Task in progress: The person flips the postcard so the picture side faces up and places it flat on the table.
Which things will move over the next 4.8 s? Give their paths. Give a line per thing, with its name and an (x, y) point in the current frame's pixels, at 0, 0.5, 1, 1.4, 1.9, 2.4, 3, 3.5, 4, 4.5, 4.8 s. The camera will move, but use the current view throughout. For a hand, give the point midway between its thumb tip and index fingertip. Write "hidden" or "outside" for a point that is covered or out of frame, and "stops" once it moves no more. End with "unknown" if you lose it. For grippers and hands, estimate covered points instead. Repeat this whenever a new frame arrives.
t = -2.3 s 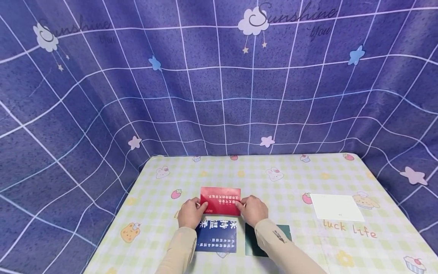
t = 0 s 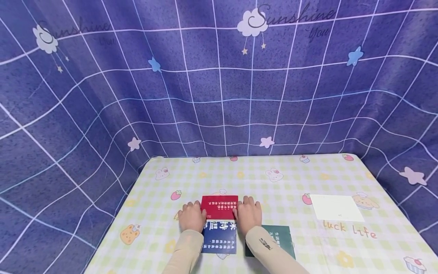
left hand: (198, 209) (206, 203) (214, 200) (219, 197) (231, 196) (242, 196) (256, 199) (266, 202) (279, 204) (293, 207) (300, 208)
right hand: (232, 208) (238, 204) (246, 199) (249, 196) (258, 195) (270, 196) (288, 197) (304, 199) (319, 202) (332, 206) (338, 207)

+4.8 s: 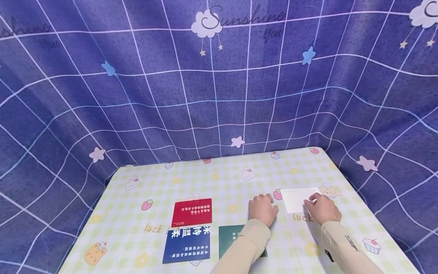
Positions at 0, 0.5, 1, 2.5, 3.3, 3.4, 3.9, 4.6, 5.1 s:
red postcard with large lettering and white back: (302, 200) (302, 200) (302, 199) (302, 201) (301, 200) (301, 201) (299, 197) (289, 191) (282, 189)
left hand: (270, 205) (278, 209) (280, 210) (277, 201) (276, 208) (276, 207) (274, 204) (264, 198) (256, 195)
right hand: (304, 200) (313, 202) (315, 204) (315, 207) (313, 205) (314, 206) (313, 202) (304, 197) (295, 195)

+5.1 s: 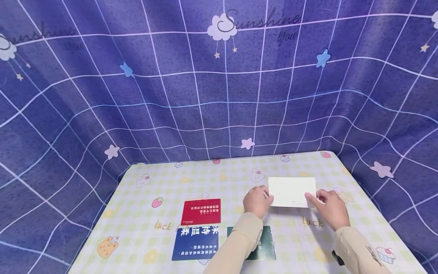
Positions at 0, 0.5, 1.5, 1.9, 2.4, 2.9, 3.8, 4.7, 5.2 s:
red postcard with large lettering and white back: (292, 192) (280, 192) (261, 198) (259, 199) (261, 200) (260, 205) (257, 202) (249, 204) (248, 205)
left hand: (266, 197) (254, 198) (236, 205) (235, 208) (235, 205) (233, 200) (232, 199) (226, 203) (225, 205)
right hand: (306, 199) (294, 199) (276, 203) (277, 197) (279, 203) (274, 200) (269, 200) (262, 203) (261, 204)

